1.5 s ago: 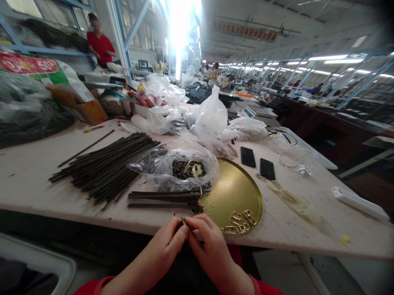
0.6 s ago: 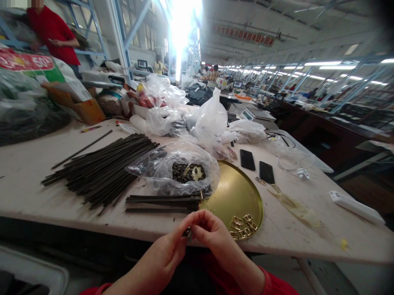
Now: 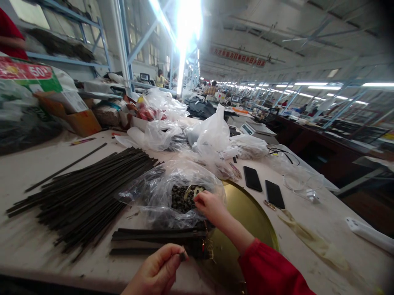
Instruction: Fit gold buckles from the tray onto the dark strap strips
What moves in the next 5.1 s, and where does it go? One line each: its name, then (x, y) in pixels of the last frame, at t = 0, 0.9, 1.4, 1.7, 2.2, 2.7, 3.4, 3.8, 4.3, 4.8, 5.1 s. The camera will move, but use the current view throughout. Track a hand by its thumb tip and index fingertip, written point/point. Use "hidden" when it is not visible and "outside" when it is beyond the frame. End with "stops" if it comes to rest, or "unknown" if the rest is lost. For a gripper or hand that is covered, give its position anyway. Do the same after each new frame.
dark strap strip: (182, 256) (192, 238) (194, 247) (189, 248) (186, 260) (190, 292) outside outside outside outside outside
gold buckle: (185, 255) hidden hidden hidden (191, 255) (202, 284) outside outside outside outside outside
small dark keeper loop: hidden (203, 237) (198, 243) (194, 246) hidden hidden hidden hidden hidden hidden hidden
left hand: (182, 254)/(184, 262) (193, 238)/(196, 237) (194, 253)/(201, 243) unknown
right hand: (198, 204)/(196, 204) (206, 237)/(201, 236) (201, 250)/(196, 245) (194, 256)/(187, 259) (192, 266)/(189, 250) outside/(190, 287) outside outside outside outside outside

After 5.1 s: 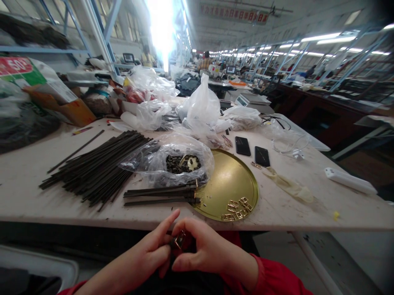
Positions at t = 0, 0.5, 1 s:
dark strap strip: (172, 243) (174, 240) (179, 238)
gold buckle: (179, 240) (184, 238) (190, 232)
left hand: (173, 252)/(178, 212) (176, 245)/(177, 212) (182, 240)/(177, 246)
right hand: (172, 261)/(173, 241) (180, 241)/(175, 241) (184, 234)/(181, 235)

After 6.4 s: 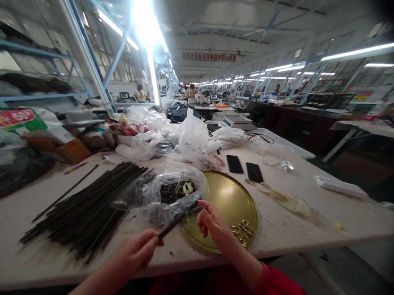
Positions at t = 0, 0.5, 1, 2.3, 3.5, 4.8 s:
dark strap strip: (171, 225) (171, 228) (168, 221) (170, 219) (180, 234) (194, 240)
small dark keeper loop: hidden hidden hidden (185, 197) (182, 229) hidden
left hand: (158, 236)/(156, 248) (174, 231)/(179, 232) (169, 226)/(174, 225) (170, 223)/(175, 228) (180, 236)/(181, 248) (196, 246)/(195, 255)
right hand: (201, 211)/(196, 206) (190, 193)/(186, 197) (188, 195)/(186, 198) (185, 197)/(184, 197) (183, 232)/(183, 226) (233, 225)/(232, 226)

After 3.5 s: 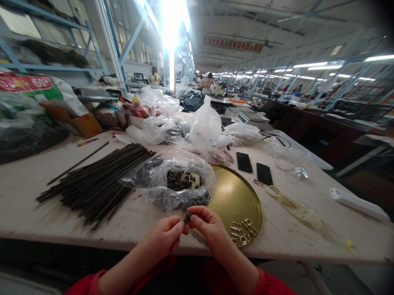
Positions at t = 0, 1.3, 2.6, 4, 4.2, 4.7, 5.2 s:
dark strap strip: (186, 220) (199, 229) (185, 220) (187, 220) (187, 220) (182, 215) (188, 220)
gold buckle: hidden (235, 223) (191, 219) (194, 221) (193, 223) (195, 220) (191, 224)
left hand: (187, 222)/(186, 234) (200, 235)/(198, 242) (188, 224)/(185, 232) (192, 224)/(190, 234) (192, 226)/(189, 234) (189, 218)/(187, 226) (188, 224)/(189, 228)
right hand: (190, 219)/(189, 213) (239, 221)/(237, 222) (190, 224)/(192, 227) (193, 225)/(197, 221) (191, 227)/(195, 225) (197, 217)/(200, 223) (194, 222)/(192, 228)

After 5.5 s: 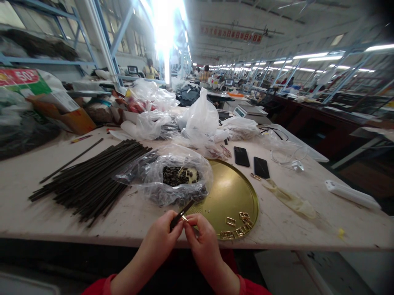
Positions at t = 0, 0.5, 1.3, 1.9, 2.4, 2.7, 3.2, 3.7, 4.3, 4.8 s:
dark strap strip: (179, 216) (183, 217) (178, 213) (181, 214) (178, 216) (182, 211) (184, 222) (186, 225) (176, 241) (179, 246)
gold buckle: (185, 219) (185, 221) (184, 223) (186, 223) (185, 223) (186, 225) (181, 228) (180, 234) (179, 243) (181, 246)
left hand: (182, 220)/(180, 228) (179, 223)/(182, 227) (180, 215)/(180, 223) (182, 218)/(180, 226) (184, 222)/(182, 228) (180, 216)/(177, 230) (180, 230)/(184, 232) (183, 236)/(178, 243) (181, 242)/(174, 251) (183, 249)/(178, 257)
right hand: (186, 224)/(184, 227) (186, 224)/(185, 228) (183, 223)/(186, 231) (184, 227)/(182, 222) (185, 224)/(184, 218) (187, 221)/(187, 218) (184, 225)/(183, 220) (181, 227)/(184, 232) (180, 249)/(179, 243) (185, 253)/(183, 255)

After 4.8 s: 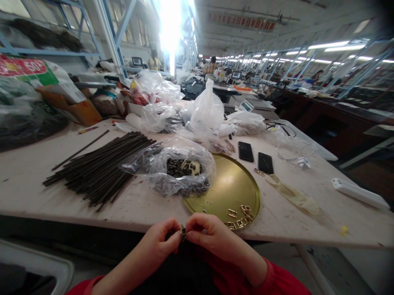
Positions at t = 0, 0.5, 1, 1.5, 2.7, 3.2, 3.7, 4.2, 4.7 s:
dark strap strip: (181, 231) (181, 230) (174, 223) (176, 222) (182, 222) (180, 232) (180, 228) (188, 226) (181, 228)
gold buckle: (183, 231) (183, 228) (178, 221) (182, 222) (184, 221) (183, 230) stops
left hand: (185, 234)/(180, 241) (182, 233)/(181, 241) (181, 225)/(182, 225) (180, 228)/(179, 221) (182, 226)/(183, 232) (181, 228)/(181, 231) (178, 226)/(180, 227) (181, 226)/(182, 230) (180, 231)/(186, 228)
right hand: (187, 237)/(185, 239) (188, 232)/(185, 225) (185, 235)/(180, 223) (191, 222)/(185, 221) (186, 219)/(184, 216) (184, 228)/(181, 226) (185, 224)/(185, 225) (184, 230)/(187, 227) (186, 228)/(180, 223)

